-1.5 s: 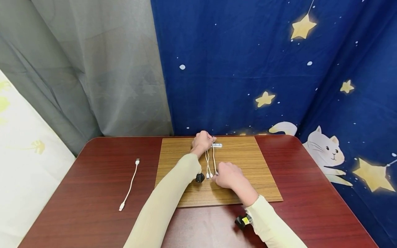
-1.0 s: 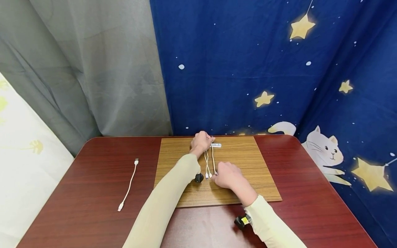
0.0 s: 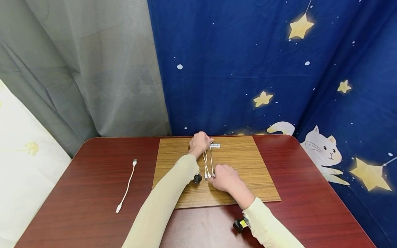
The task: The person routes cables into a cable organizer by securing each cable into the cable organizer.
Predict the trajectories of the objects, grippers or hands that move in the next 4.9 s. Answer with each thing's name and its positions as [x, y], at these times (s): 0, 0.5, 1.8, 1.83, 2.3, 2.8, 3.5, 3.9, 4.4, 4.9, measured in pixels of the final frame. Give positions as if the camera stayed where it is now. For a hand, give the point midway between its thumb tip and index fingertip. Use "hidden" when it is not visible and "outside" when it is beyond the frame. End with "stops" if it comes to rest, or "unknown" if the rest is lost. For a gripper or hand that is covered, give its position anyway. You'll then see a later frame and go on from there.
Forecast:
left hand: [208, 141] [202, 135] [184, 139] [183, 139] [171, 141] [161, 142] [147, 149] [142, 152] [133, 154] [129, 159]
right hand: [210, 180] [213, 174] [196, 174] [196, 174] [187, 180] [182, 184] [172, 189] [167, 192] [158, 198] [147, 208]

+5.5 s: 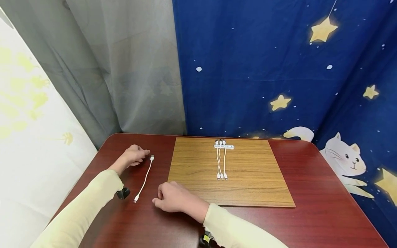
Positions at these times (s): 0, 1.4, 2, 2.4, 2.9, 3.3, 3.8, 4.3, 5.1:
white USB cable: [146, 178] [146, 176] [145, 176] [147, 176] [145, 175] [146, 174] [148, 171] [150, 168] [158, 165]
left hand: [143, 154] [147, 157] [147, 158] [147, 158] [146, 157] [145, 157] [144, 153] [146, 151] [153, 146]
right hand: [154, 202] [133, 203] [134, 201] [133, 199] [136, 201] [137, 202] [144, 197] [148, 194] [158, 190]

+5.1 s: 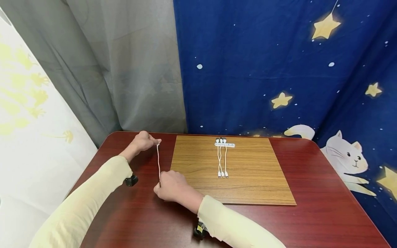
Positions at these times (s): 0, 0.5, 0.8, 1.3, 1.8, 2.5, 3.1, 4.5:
white USB cable: [159, 163] [164, 161] [167, 158] [171, 157] [175, 156] [182, 158] [187, 158] [198, 158]
left hand: [153, 145] [159, 140] [162, 138] [166, 136] [170, 137] [179, 137] [184, 137] [193, 136]
right hand: [158, 188] [164, 184] [167, 182] [171, 180] [174, 179] [181, 181] [185, 182] [196, 179]

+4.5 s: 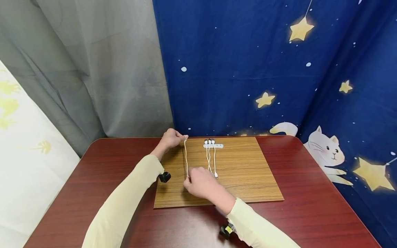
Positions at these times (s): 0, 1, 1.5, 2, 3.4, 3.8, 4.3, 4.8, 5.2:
white USB cable: [187, 160] [196, 157] [198, 156] [200, 157] [207, 156] [208, 156] [211, 156] [213, 156] [215, 156]
left hand: [181, 139] [191, 136] [193, 135] [196, 137] [204, 137] [205, 138] [208, 138] stops
right hand: [185, 181] [194, 179] [197, 178] [199, 178] [205, 179] [205, 179] [208, 178] [211, 177] [213, 176]

